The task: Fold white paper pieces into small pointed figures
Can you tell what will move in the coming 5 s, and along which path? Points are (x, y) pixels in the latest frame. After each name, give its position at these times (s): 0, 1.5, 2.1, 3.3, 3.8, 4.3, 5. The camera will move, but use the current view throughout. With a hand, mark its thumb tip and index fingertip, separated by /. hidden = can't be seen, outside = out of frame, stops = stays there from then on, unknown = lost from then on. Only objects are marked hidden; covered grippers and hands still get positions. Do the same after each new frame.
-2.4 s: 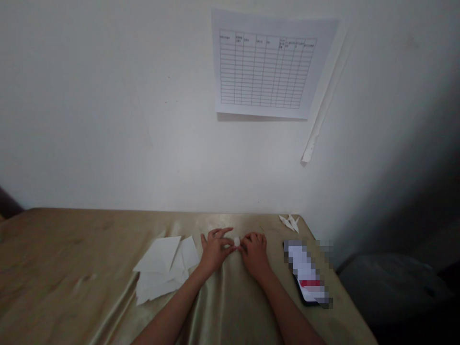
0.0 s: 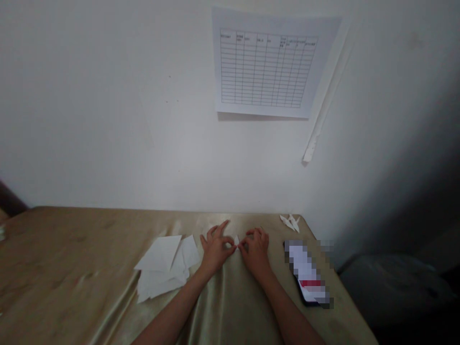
left hand: (233, 248)/(234, 248) (234, 249)/(236, 245) (234, 249)/(236, 238) (234, 246)/(235, 243) (234, 243)/(234, 241) (233, 243)/(235, 242) (234, 247)/(237, 244)

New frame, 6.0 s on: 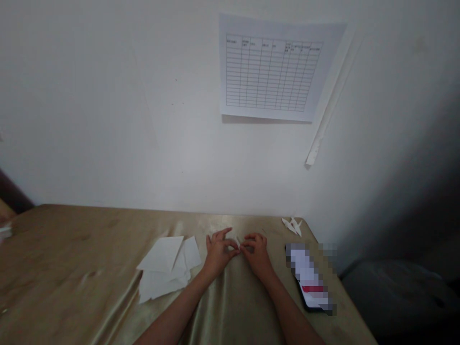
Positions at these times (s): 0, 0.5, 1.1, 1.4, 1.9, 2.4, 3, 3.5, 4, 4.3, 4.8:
left hand: (237, 252)/(238, 250) (238, 252)/(238, 251) (236, 249)/(239, 247) (237, 250)/(240, 248) (235, 246)/(237, 244) (236, 244)/(238, 244) (236, 246)/(237, 245) (237, 249)/(238, 246) (237, 248)/(238, 247) (235, 248)/(237, 248) (234, 250)/(236, 239)
right hand: (242, 247)/(240, 247) (241, 248)/(240, 249) (245, 247)/(242, 246) (247, 248)/(242, 247) (245, 245)/(242, 238) (243, 245)/(243, 244) (241, 246)/(240, 247) (244, 246)/(242, 245) stops

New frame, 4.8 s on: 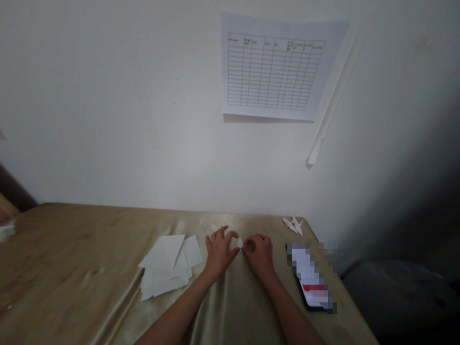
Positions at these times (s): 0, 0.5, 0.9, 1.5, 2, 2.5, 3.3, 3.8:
left hand: (235, 249)/(237, 238) (237, 250)/(240, 246) (237, 250)/(240, 240) (235, 249)/(239, 234) (236, 252)/(239, 248) (237, 247)/(240, 240) (239, 248)/(240, 238) (236, 249)/(238, 237)

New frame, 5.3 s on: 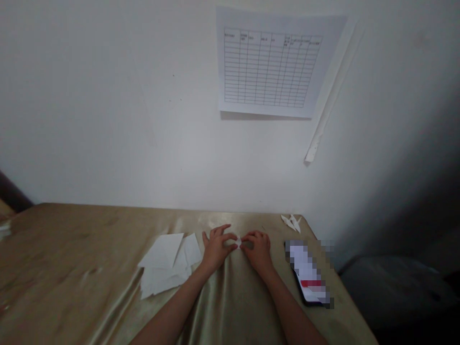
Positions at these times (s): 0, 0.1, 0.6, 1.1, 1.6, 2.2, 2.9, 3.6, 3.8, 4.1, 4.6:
left hand: (233, 245)/(237, 240) (233, 245)/(236, 240) (234, 245)/(236, 243) (235, 246)/(236, 246) (234, 249)/(237, 246) (234, 248)/(236, 247) (234, 249)/(236, 248) (234, 251)/(238, 249) (234, 253)/(239, 250) (233, 254)/(240, 249) (233, 255)/(241, 247)
right hand: (243, 245)/(241, 241) (243, 245)/(240, 243) (242, 244)/(238, 243) (243, 245)/(238, 244) (243, 247)/(237, 247) (243, 247)/(237, 247) (241, 250)/(237, 250) (241, 248)/(240, 248) (242, 246)/(241, 242) (242, 248)/(242, 242) (244, 248)/(240, 237)

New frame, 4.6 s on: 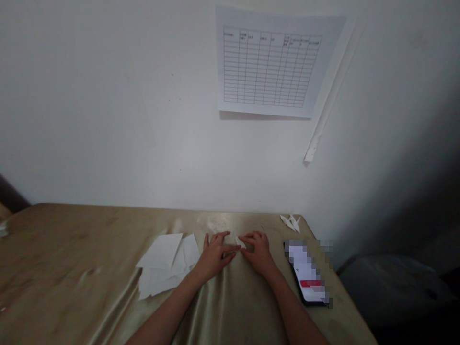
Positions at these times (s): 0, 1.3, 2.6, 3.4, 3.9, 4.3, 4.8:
right hand: (243, 248)/(239, 237) (243, 247)/(239, 245) (244, 248)/(240, 244) (244, 248)/(240, 248) stops

